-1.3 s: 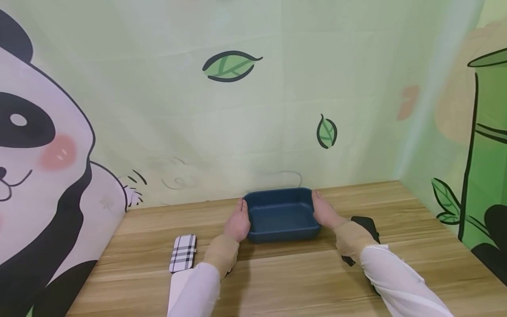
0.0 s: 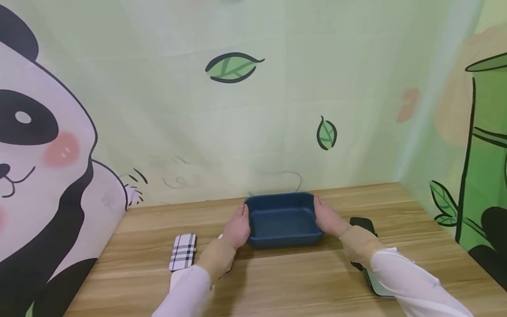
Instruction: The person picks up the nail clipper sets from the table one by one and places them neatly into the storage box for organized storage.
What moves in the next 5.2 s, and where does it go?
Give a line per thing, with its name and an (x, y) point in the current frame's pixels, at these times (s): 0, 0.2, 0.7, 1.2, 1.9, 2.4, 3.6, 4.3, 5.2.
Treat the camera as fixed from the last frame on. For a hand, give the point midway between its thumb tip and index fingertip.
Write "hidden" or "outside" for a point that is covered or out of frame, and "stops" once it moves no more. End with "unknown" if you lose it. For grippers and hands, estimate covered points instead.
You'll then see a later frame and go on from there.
dark blue storage box: (283, 220) (283, 221) (283, 224) (285, 226) (286, 228) (286, 230) (287, 236) (288, 240) (289, 243)
left hand: (244, 208) (243, 209) (244, 211) (243, 214) (244, 216) (244, 219) (244, 224) (244, 228) (244, 231)
right hand: (310, 202) (309, 203) (310, 206) (310, 209) (312, 209) (314, 212) (316, 216) (317, 218) (318, 221)

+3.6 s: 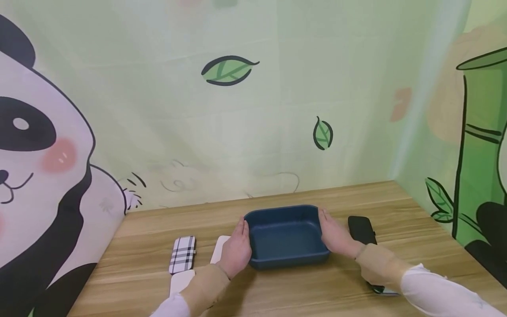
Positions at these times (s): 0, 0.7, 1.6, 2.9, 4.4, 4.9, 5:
dark blue storage box: (286, 236) (286, 240) (288, 243) (288, 249) stops
left hand: (243, 225) (243, 229) (243, 232) stops

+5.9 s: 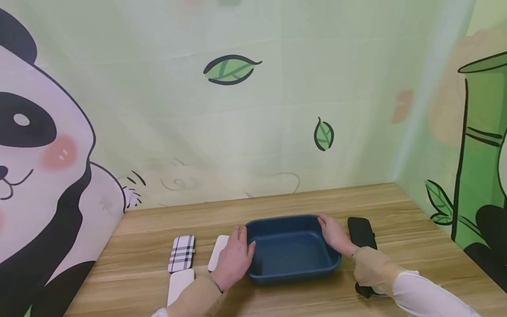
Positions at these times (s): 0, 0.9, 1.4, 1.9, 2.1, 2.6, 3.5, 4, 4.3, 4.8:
left hand: (246, 228) (194, 235) (186, 235) (183, 238) (183, 238) (186, 238) (189, 239) stops

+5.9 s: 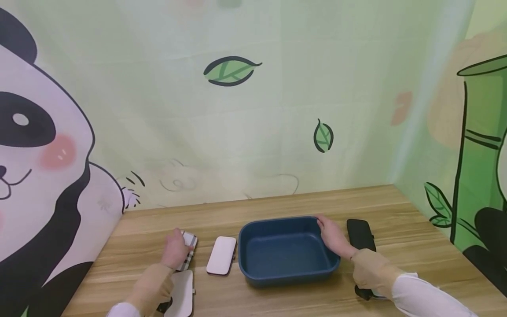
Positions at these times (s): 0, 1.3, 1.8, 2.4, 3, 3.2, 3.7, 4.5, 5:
plaid nail clipper case: (188, 249) (187, 244) (190, 236) (195, 233) (201, 233) (205, 231) (221, 226) (244, 231) (254, 237)
left hand: (189, 236) (190, 228) (192, 222) (197, 219) (203, 218) (207, 216) (224, 212) (245, 215) (248, 216)

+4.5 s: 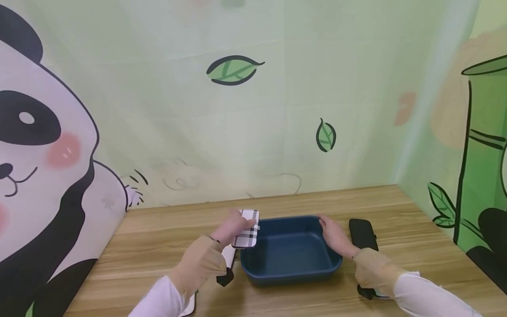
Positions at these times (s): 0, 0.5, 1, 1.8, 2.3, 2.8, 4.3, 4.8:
plaid nail clipper case: (246, 230) (256, 236) (263, 241) (267, 250) (266, 255) (266, 259) hidden (262, 258)
left hand: (247, 213) (250, 215) (259, 222) (263, 230) (263, 236) (264, 241) unknown

